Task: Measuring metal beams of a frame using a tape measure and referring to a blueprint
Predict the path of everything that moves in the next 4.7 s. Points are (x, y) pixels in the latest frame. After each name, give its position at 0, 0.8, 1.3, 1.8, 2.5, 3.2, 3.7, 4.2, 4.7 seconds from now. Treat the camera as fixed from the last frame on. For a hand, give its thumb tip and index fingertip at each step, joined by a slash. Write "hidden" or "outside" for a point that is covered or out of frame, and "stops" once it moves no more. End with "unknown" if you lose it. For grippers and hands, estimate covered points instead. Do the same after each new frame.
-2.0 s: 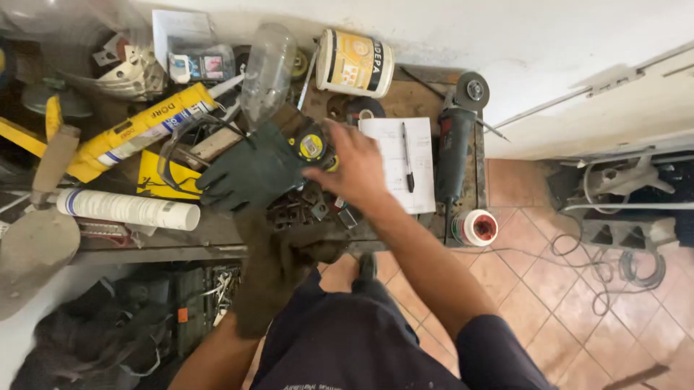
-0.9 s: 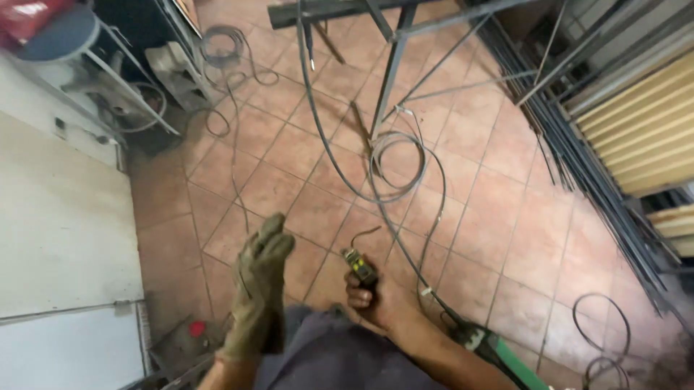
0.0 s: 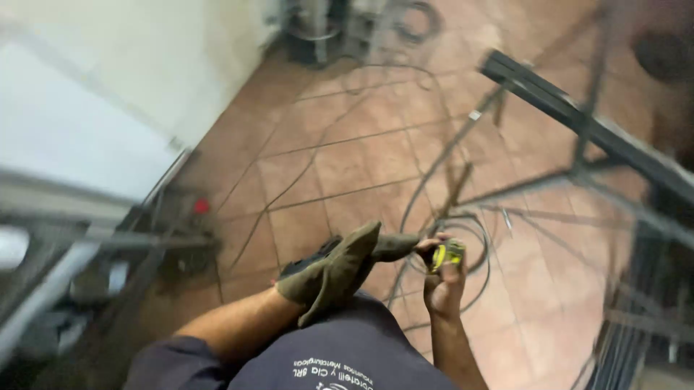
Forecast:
black and yellow tape measure: (447, 257) (367, 134) (132, 104) (146, 99) (144, 111) (163, 141) (201, 163) (172, 127) (298, 210)
white blueprint papers: (166, 92) (166, 92) (166, 92) (166, 92) (166, 92) (166, 92) (155, 88) (164, 82) (238, 82)
brown work glove: (338, 269) (307, 197) outside outside (6, 107) (25, 122) stops
left hand: (376, 251)/(373, 240) (262, 234)/(270, 221) outside (104, 58)/(106, 50) (65, 94)/(54, 84) (154, 140)/(153, 133) (73, 89)/(69, 85) (103, 82)/(99, 86) (146, 91)/(153, 81)
right hand: (441, 270)/(438, 235) (344, 146)/(351, 123) (123, 121)/(124, 98) (133, 114)/(141, 94) (138, 125)/(132, 103) (160, 159)/(164, 126) (198, 151)/(195, 152) (165, 111)/(164, 112) (303, 188)/(299, 190)

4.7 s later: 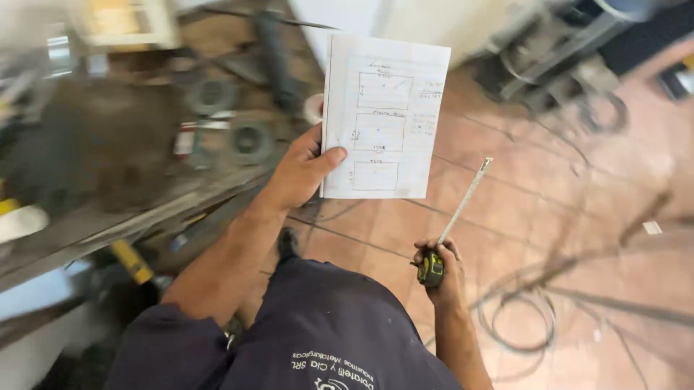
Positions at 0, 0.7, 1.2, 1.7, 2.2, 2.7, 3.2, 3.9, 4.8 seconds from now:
black and yellow tape measure: (430, 268) (447, 370) (592, 278) (653, 226) (643, 232) (636, 215) (637, 223) (610, 152) (612, 126)
white blueprint papers: (384, 117) (461, 180) (540, 93) (521, 77) (572, 93) (612, 70) stops
left hand: (349, 146)/(351, 131) (445, 193)/(456, 172) (543, 87)/(542, 68) (527, 68)/(525, 52) (577, 53)/(570, 45) (644, 155)/(640, 164) (644, 62)/(633, 83) outside outside
right hand: (440, 245)/(433, 245) (472, 348)/(464, 344) (611, 266)/(608, 267) (671, 211)/(666, 213) (659, 218)/(657, 217) (614, 203)/(601, 204) (607, 217)/(601, 226) (604, 155)/(592, 160) (598, 155)/(588, 157)

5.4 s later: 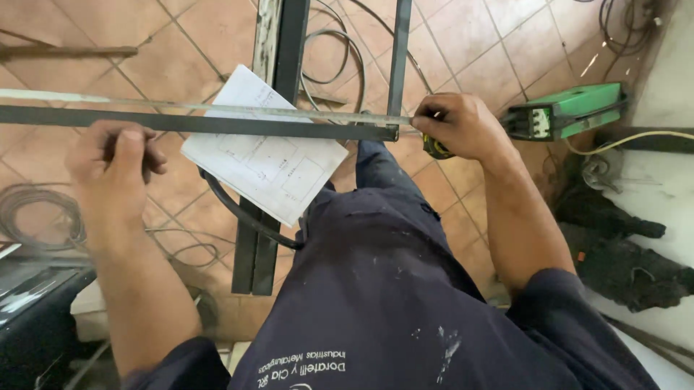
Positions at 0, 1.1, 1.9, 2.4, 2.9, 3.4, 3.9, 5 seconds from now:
black and yellow tape measure: (436, 144) (431, 139) (447, 82) outside outside outside outside outside
left hand: (131, 130)/(145, 137) (259, 154)/(267, 160) outside outside outside outside outside outside
right hand: (415, 119)/(421, 124) (411, 116)/(411, 122) (421, 59)/(420, 68) outside outside outside outside outside

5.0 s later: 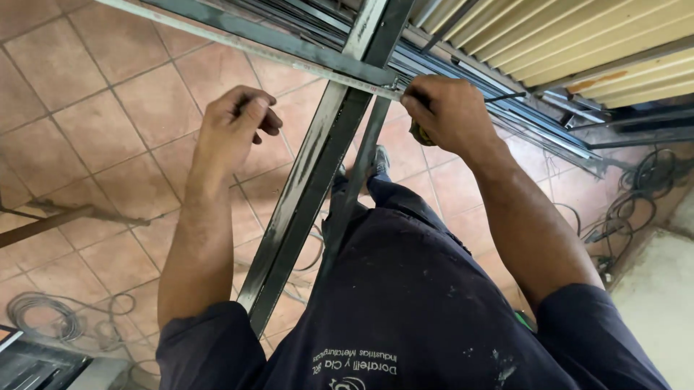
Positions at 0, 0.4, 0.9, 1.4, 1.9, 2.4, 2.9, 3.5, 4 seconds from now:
black and yellow tape measure: (422, 132) (421, 130) (422, 139) (421, 138) (421, 140) (436, 133) (437, 130) (402, 229) (400, 266)
left hand: (262, 100)/(271, 101) (247, 66)/(268, 77) (202, 42)/(216, 57) (270, 75)/(281, 82) (293, 79)/(298, 92) (289, 77)/(305, 96) (289, 79)/(305, 95) (156, 181)/(164, 169) (257, 271)/(289, 251)
right hand: (403, 101)/(409, 96) (403, 100)/(409, 98) (402, 106)/(403, 107) (398, 111)/(405, 107) (399, 111)/(404, 108) (400, 111)/(398, 120) (400, 106)/(399, 118) (367, 225)/(360, 216) (355, 251)/(354, 254)

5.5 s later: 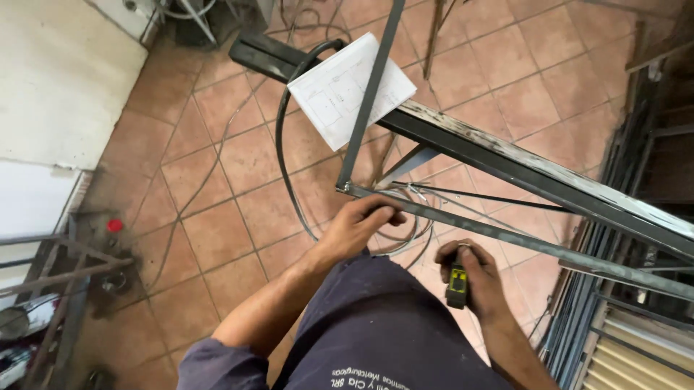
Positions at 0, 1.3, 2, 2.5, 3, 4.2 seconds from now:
black and yellow tape measure: (458, 286) (348, 222) (358, 220) (407, 211) (455, 250) (654, 287)
left hand: (391, 210)/(404, 206) (342, 184)/(353, 171) (343, 197)/(346, 199) (421, 192)/(439, 188) (484, 247)/(472, 253) (692, 294)/(658, 286)
right hand: (463, 247)/(444, 251) (355, 210)/(347, 211) (356, 201)/(352, 206) (443, 186)/(428, 189) (680, 272)/(657, 269) (630, 324)/(621, 320)

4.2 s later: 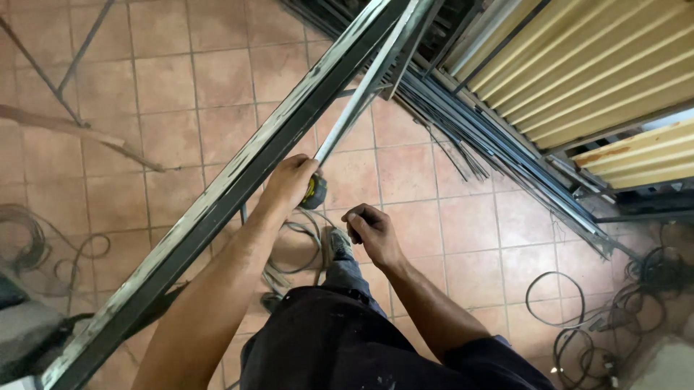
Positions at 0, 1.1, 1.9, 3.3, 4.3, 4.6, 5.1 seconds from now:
black and yellow tape measure: (312, 191) outside outside outside outside outside outside
left hand: (322, 167)/(320, 176) outside outside outside outside outside outside
right hand: (349, 217)/(343, 222) outside outside outside outside outside outside

